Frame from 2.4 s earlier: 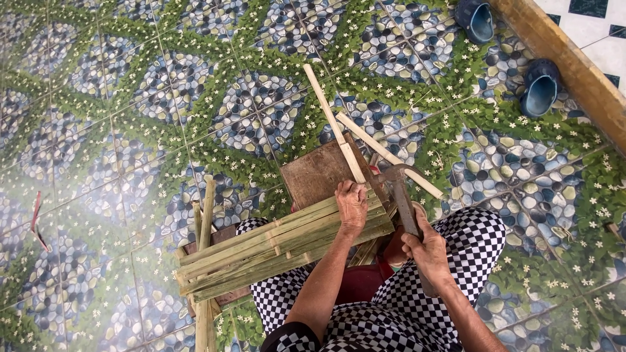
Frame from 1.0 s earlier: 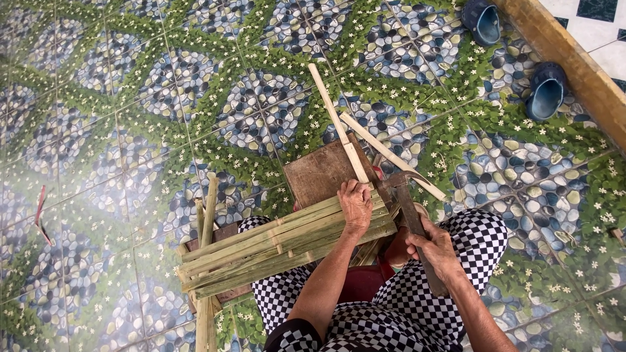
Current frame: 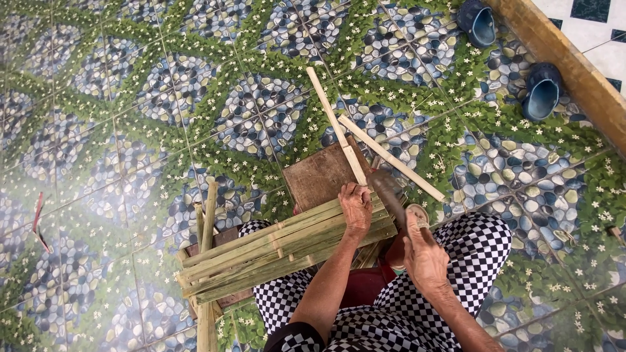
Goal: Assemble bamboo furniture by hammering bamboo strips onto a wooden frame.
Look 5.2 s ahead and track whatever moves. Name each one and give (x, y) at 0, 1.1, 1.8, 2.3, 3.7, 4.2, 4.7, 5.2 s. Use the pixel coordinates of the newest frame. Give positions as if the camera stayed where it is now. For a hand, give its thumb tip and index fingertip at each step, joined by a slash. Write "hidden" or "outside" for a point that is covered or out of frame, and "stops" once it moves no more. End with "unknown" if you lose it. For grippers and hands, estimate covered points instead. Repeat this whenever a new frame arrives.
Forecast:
claw hammer with dark handle: (394, 204) (398, 206) (404, 208) (404, 210) (409, 207) (382, 200) (375, 199) (373, 198)
left hand: (361, 206)/(368, 193) (362, 209)/(369, 193) (364, 196)/(367, 197) (364, 198)/(366, 192) (351, 191)/(348, 182) (337, 193)/(331, 184) (336, 194)/(334, 185) (339, 192)/(338, 186)
right hand: (409, 237)/(414, 212) (411, 235)/(417, 209) (414, 241)/(417, 212) (413, 241)/(414, 212) (417, 237)/(421, 209) (391, 231)/(392, 203) (386, 230)/(385, 203) (382, 230)/(382, 203)

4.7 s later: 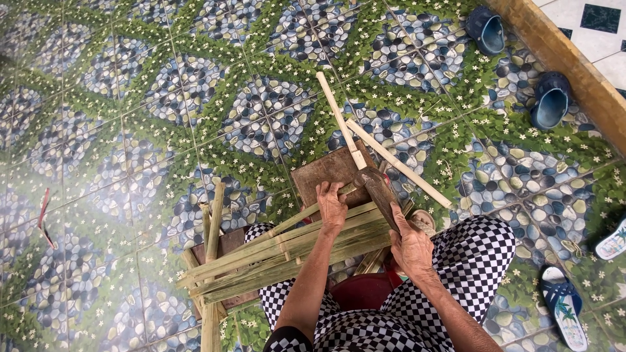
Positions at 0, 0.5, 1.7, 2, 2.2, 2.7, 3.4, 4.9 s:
claw hammer with dark handle: (383, 202) (382, 201) (377, 206) (376, 205) (377, 200) (379, 199) (376, 210) (396, 207)
right hand: (393, 234)/(393, 207) (390, 234)/(390, 207) (389, 234)/(387, 208) (388, 235)/(387, 210) (393, 232)/(394, 205) (395, 233)/(394, 207) (386, 234)/(382, 215) (404, 240)/(407, 212)

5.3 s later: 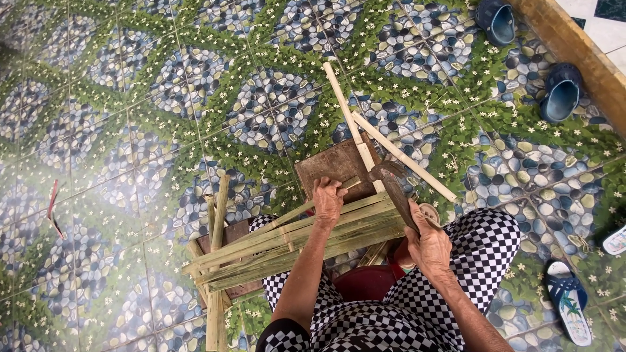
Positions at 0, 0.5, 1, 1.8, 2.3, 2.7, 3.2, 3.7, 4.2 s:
claw hammer with dark handle: (400, 199) (384, 202) (393, 199) (396, 199) (387, 201) stops
left hand: (347, 191)/(341, 187) (348, 193)/(341, 190) (348, 188)/(343, 184) (355, 179)/(355, 183) (355, 181)/(352, 186) (354, 182)/(353, 188) (356, 180)/(351, 189) (355, 182)/(353, 187) (346, 196)/(333, 188)
right hand: (409, 230)/(412, 203) (397, 228)/(394, 204) (403, 231)/(404, 204) (406, 232)/(409, 202) (401, 232)/(399, 207) stops

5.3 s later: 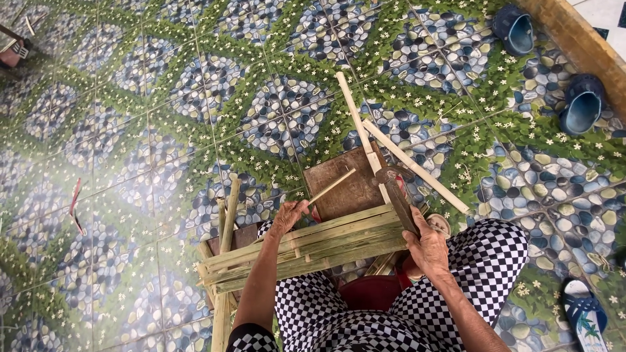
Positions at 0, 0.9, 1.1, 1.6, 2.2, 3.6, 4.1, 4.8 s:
claw hammer with dark handle: (400, 203) (372, 192) (363, 186) (354, 177) (350, 169) (367, 179) (365, 181) (345, 172)
green bamboo strip: (277, 227) (266, 229) (265, 230) stops
left hand: (305, 199)/(307, 214) (300, 202)/(291, 201) (298, 201)/(290, 201) (299, 202)/(291, 201) (299, 202)/(290, 202) (299, 201)/(294, 206) stops
right hand: (406, 232)/(414, 206) (369, 212)/(375, 192) (365, 208)/(370, 185) (355, 200)/(370, 187) (352, 189)/(368, 179) (378, 206)/(378, 182) (376, 206)/(375, 181) (364, 194)/(353, 168)

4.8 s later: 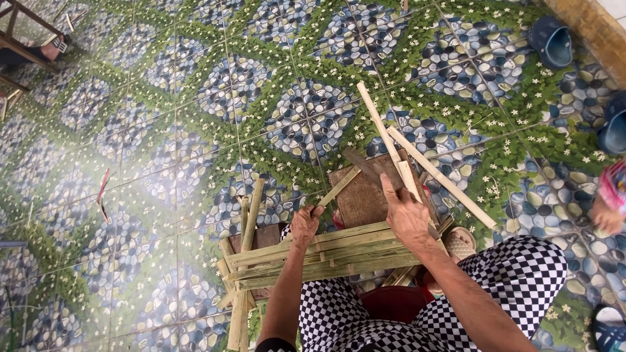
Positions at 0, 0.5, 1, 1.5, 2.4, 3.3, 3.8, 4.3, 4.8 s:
claw hammer with dark handle: (376, 178) (396, 182) (380, 178) (387, 176) (386, 179) (409, 196) (410, 205) (453, 209) (458, 235)
green bamboo strip: (291, 236) (294, 235) (292, 236) (291, 237) (293, 239) (295, 237) (295, 236) (289, 234) (311, 211)
long pale bamboo slat: (379, 123) (379, 124) (379, 126) (377, 127) (379, 130) (378, 133) stops
left hand: (323, 204)/(316, 210) (321, 206)/(311, 209) (324, 204)/(315, 206) (323, 205)/(315, 208) (326, 208)/(316, 209) (325, 207)/(319, 217) (323, 206)/(316, 211) (303, 202)/(296, 199) (351, 199)/(341, 185)
right hand: (393, 202)/(385, 174) (406, 208)/(404, 181) (396, 203)/(388, 176) (392, 202)/(392, 180) (400, 201)/(397, 178) (410, 226)/(410, 199) (417, 232)/(420, 207) (436, 231)/(450, 226) (438, 252)/(448, 246)

